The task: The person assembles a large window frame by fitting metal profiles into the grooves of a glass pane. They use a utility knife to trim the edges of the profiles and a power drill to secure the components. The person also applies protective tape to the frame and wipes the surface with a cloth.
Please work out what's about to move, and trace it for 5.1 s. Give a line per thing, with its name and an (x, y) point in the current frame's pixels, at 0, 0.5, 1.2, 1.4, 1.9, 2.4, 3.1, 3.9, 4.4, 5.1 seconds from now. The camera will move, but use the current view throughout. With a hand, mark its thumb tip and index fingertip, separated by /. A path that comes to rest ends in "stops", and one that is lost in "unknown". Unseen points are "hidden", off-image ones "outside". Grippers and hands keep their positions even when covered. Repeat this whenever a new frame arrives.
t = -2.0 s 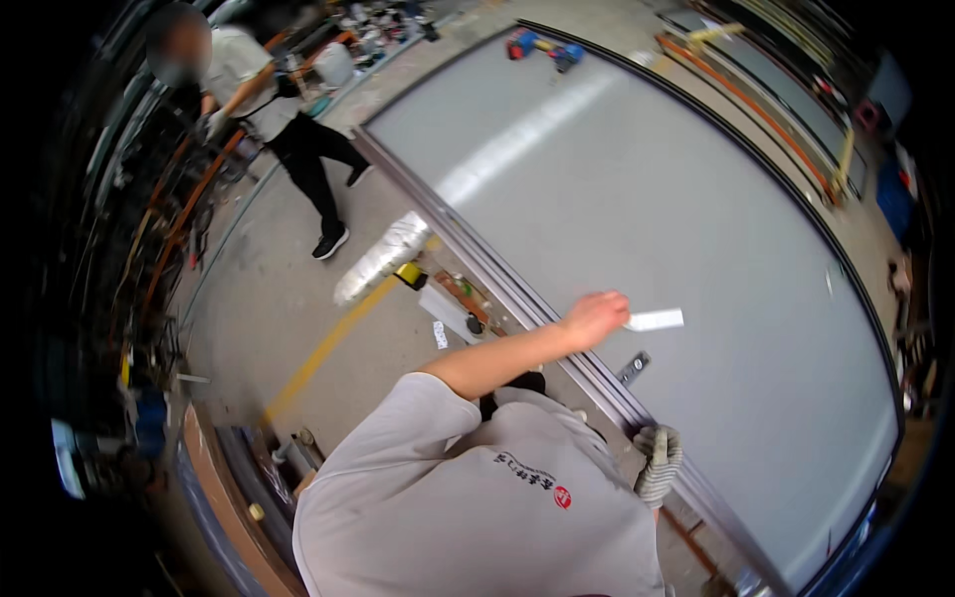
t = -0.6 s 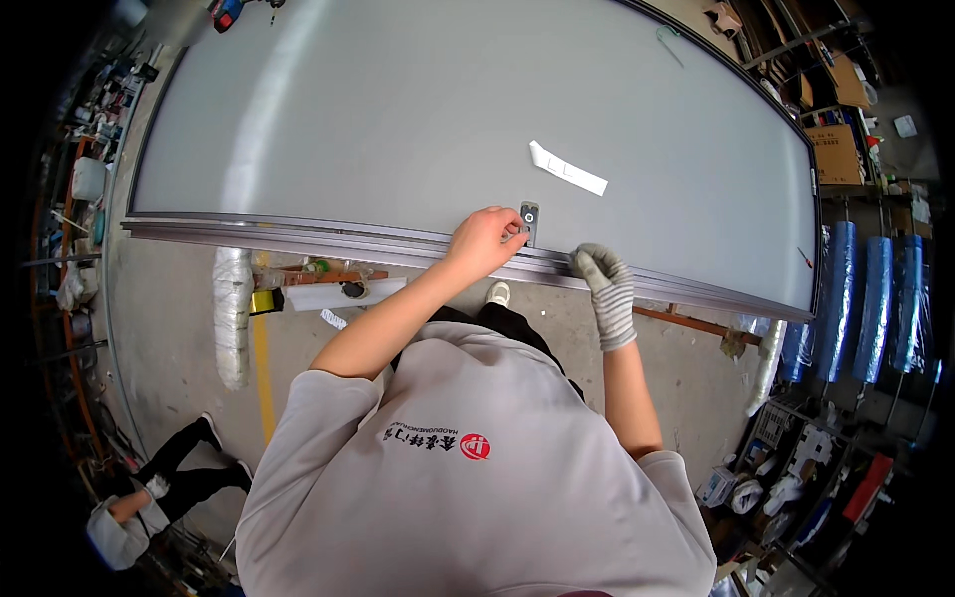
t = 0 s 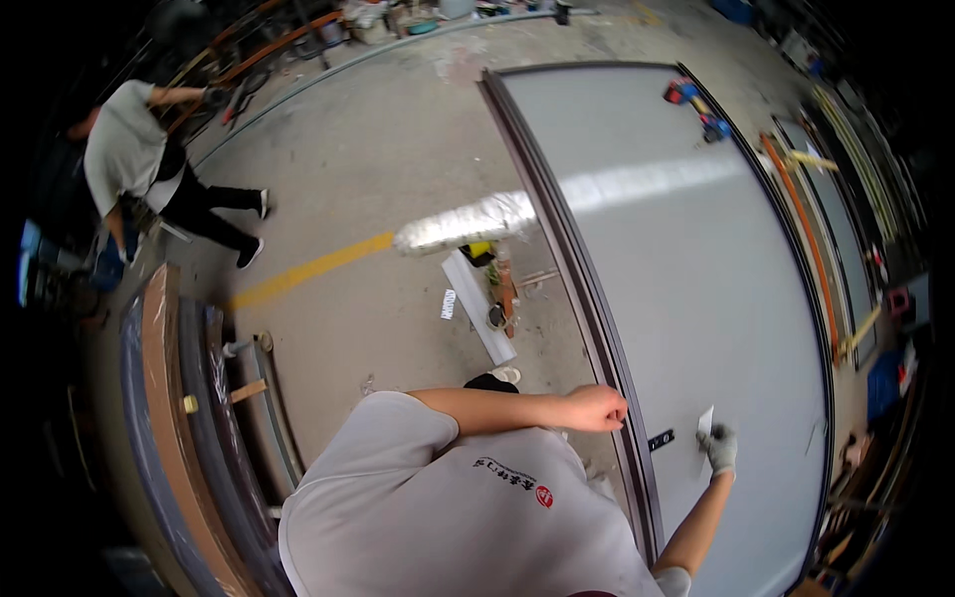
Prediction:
large metal-framed frosted glass panel: (709, 306) (709, 306) (709, 306) (709, 306) (709, 306) (709, 306) (709, 306) (748, 450) stops
white paper strip: (706, 427) (671, 416) (575, 355) (565, 341) (582, 392) (594, 414) (622, 488) hidden hidden hidden
left hand: (617, 429)/(615, 421) (652, 402)/(643, 400) (607, 326)/(607, 319) (602, 298)/(608, 303) (618, 395)/(621, 396) (612, 424)/(611, 417) (603, 390)/(583, 400) (599, 334)/(584, 344) (590, 340)/(572, 354) (592, 335)/(578, 347)
right hand: (700, 436)/(708, 433) (677, 398)/(685, 400) (598, 376)/(615, 348) (607, 375)/(600, 370) (641, 395)/(625, 376) (630, 435)/(644, 428) (593, 511)/(596, 516) (601, 428)/(605, 428) (625, 453)/(623, 461) (646, 478)/(646, 478)

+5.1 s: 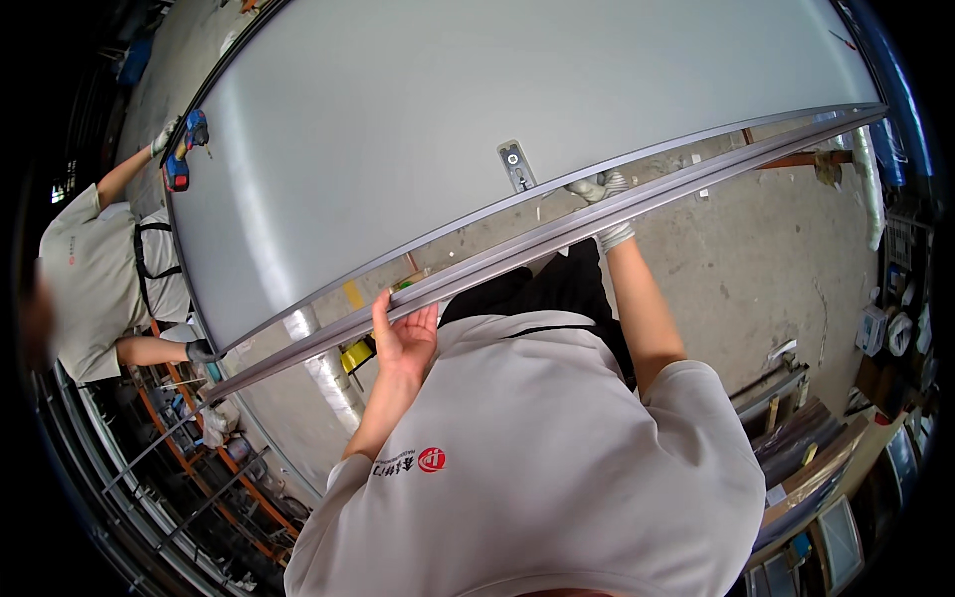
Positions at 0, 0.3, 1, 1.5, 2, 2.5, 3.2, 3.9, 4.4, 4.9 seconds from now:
large metal-framed frosted glass panel: (470, 97) (476, 100) (475, 110) (478, 98) (480, 84) (488, 77) (521, 19) stops
left hand: (386, 289)/(409, 290) (385, 292)/(411, 292) (390, 289)/(416, 288) (391, 286)/(418, 286) (393, 275)/(415, 278) (388, 253)/(410, 253) (481, 235)/(501, 237) (483, 252)/(495, 259) (474, 272)/(486, 271) (522, 239)/(528, 240)
right hand: (592, 162)/(598, 151) (565, 209)/(538, 209) (492, 217)/(492, 208) (511, 229)/(497, 228) (691, 170)/(682, 158) (631, 238)/(619, 235) (856, 525)/(858, 522) (721, 228)/(714, 226) (627, 139)/(629, 132) (616, 156)/(621, 152)

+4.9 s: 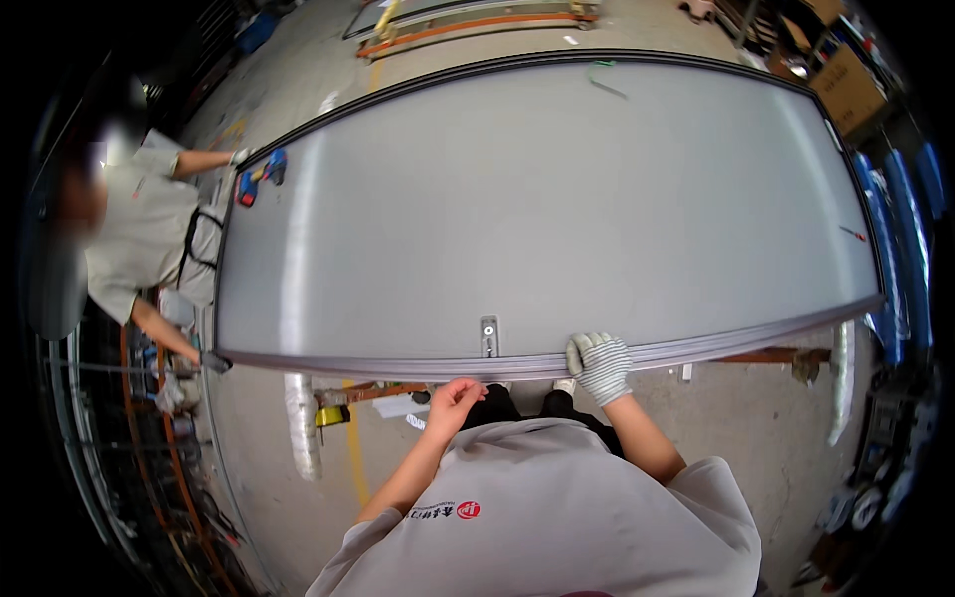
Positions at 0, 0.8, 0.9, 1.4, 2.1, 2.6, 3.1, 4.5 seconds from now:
thin file with red and black handle: (854, 233) (854, 233) (854, 233) (854, 233) (854, 233) (854, 233) (841, 233) (832, 105)
white marker with black cap: (833, 134) (833, 134) (833, 134) (833, 134) (833, 134) (833, 134) (833, 134) (827, 107)
left hand: (477, 386)/(483, 388) (631, 404)/(643, 388) (639, 406)/(650, 389) (561, 312)/(471, 314) (855, 335)/(859, 310) (867, 329)/(865, 310) (844, 233)/(836, 228) (835, 116)/(837, 126)
right hand: (576, 345)/(581, 343) (622, 508)/(624, 509) (633, 508)/(633, 509) (790, 423)/(791, 417) (805, 492)/(803, 490) (852, 445)/(850, 444) (878, 371)/(876, 370) (836, 113)/(832, 117)

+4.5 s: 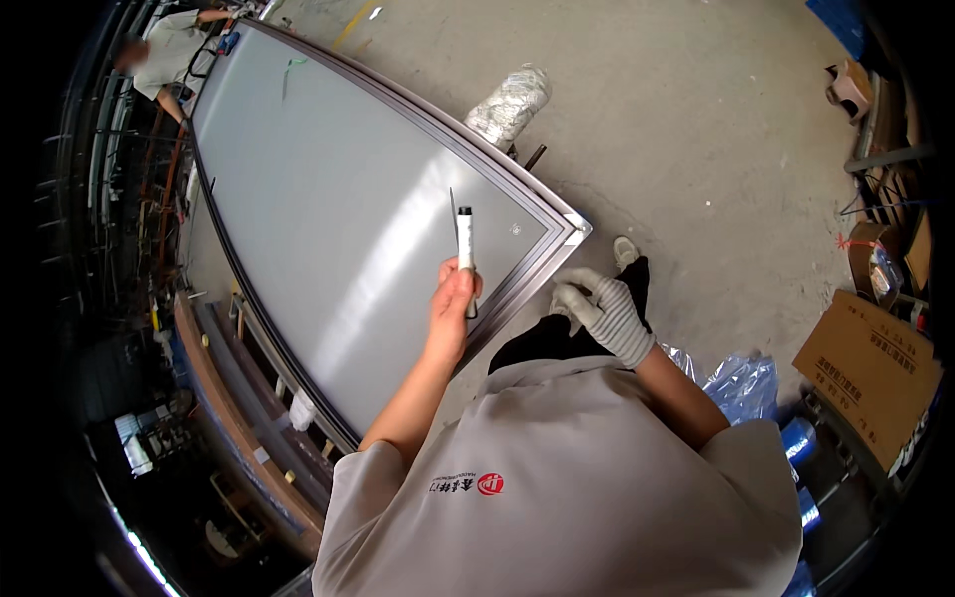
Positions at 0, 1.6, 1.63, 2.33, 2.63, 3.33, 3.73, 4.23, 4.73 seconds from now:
thin file with red and black handle: (458, 251) (390, 365) (377, 377) (348, 427) (339, 407) (349, 402) (288, 450) (451, 269) (640, 194)
white marker with black cap: (466, 246) (442, 392) (435, 406) hidden hidden hidden hidden hidden hidden
left hand: (470, 276)/(481, 293) (418, 369)/(398, 358) (403, 378)/(383, 369) (355, 423)/(355, 420) (348, 404)/(350, 402) (350, 405)/(351, 405) (298, 463)/(298, 460) (450, 314)/(439, 264) (524, 270)/(494, 235)
right hand: (565, 293)/(560, 286) (508, 201)/(499, 185) (497, 224)/(488, 206) (442, 355)/(441, 347) (454, 350)/(449, 343) (454, 358)/(452, 350) (417, 376)/(416, 366) (457, 362)/(456, 293) (638, 206)/(638, 210)

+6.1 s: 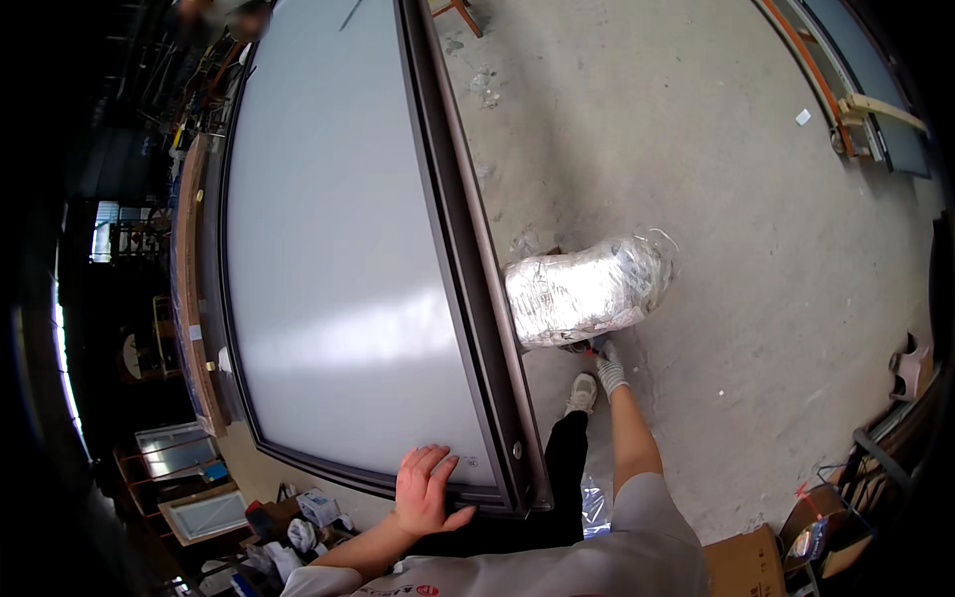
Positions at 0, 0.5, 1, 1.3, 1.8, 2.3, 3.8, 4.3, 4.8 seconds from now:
large metal-framed frosted glass panel: (328, 164) (328, 164) (328, 164) (321, 184) (334, 192) (318, 235) (292, 199) stops
left hand: (477, 506)/(451, 459) (493, 500)/(474, 463) (481, 474)/(462, 447) (459, 485)/(441, 470) (406, 480)/(415, 473) (309, 447)/(323, 450) (361, 458)/(337, 443) (623, 514)/(618, 491) (691, 540)/(672, 531)
right hand: (597, 354)/(603, 342) (647, 432)/(651, 419) (541, 455)/(564, 412) (511, 469)/(516, 440) (550, 433)/(571, 418) (573, 426)/(593, 435) (519, 446)/(563, 408) (737, 448)/(734, 439) (728, 502)/(726, 497)

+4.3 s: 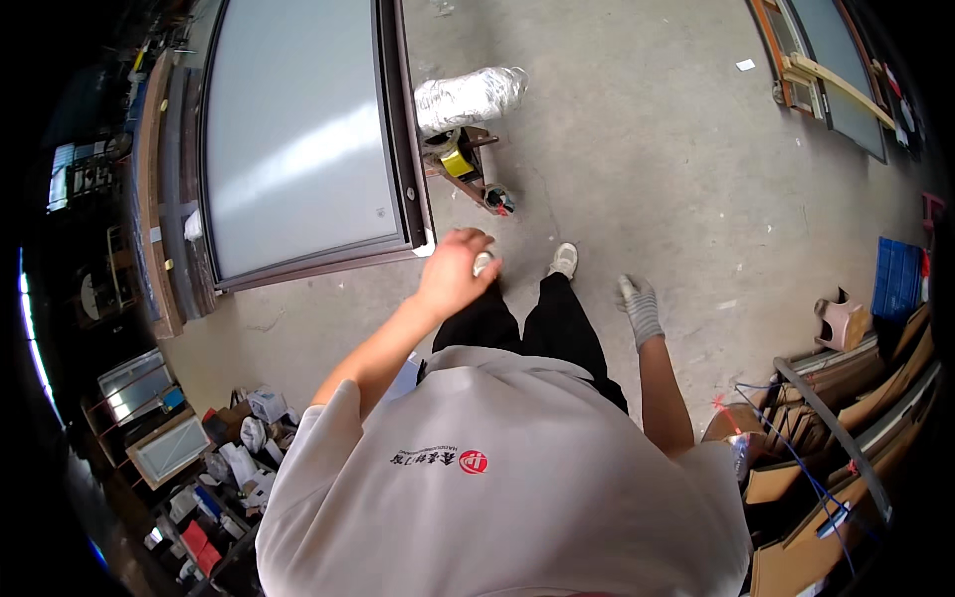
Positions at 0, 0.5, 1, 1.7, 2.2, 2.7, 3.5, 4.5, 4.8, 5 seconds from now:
green-handled knife: outside outside outside outside outside outside outside (261, 123) (321, 250) (371, 263)
left hand: (491, 263)/(487, 244) (561, 316)/(543, 306) (552, 321)/(566, 298) (606, 475)/(619, 462) (569, 373)/(564, 353) (448, 180)/(422, 161) (408, 154)/(361, 168) (339, 145)/(353, 126) (339, 236)/(358, 217) (406, 267)/(428, 272)
right hand: (617, 276)/(618, 275) (618, 342)/(618, 341) (515, 440)/(511, 441) (571, 471)/(564, 469) (636, 417)/(633, 419) (660, 232)/(661, 235) outside (313, 75)/(303, 81) (390, 225)/(390, 225) (383, 215)/(404, 246)

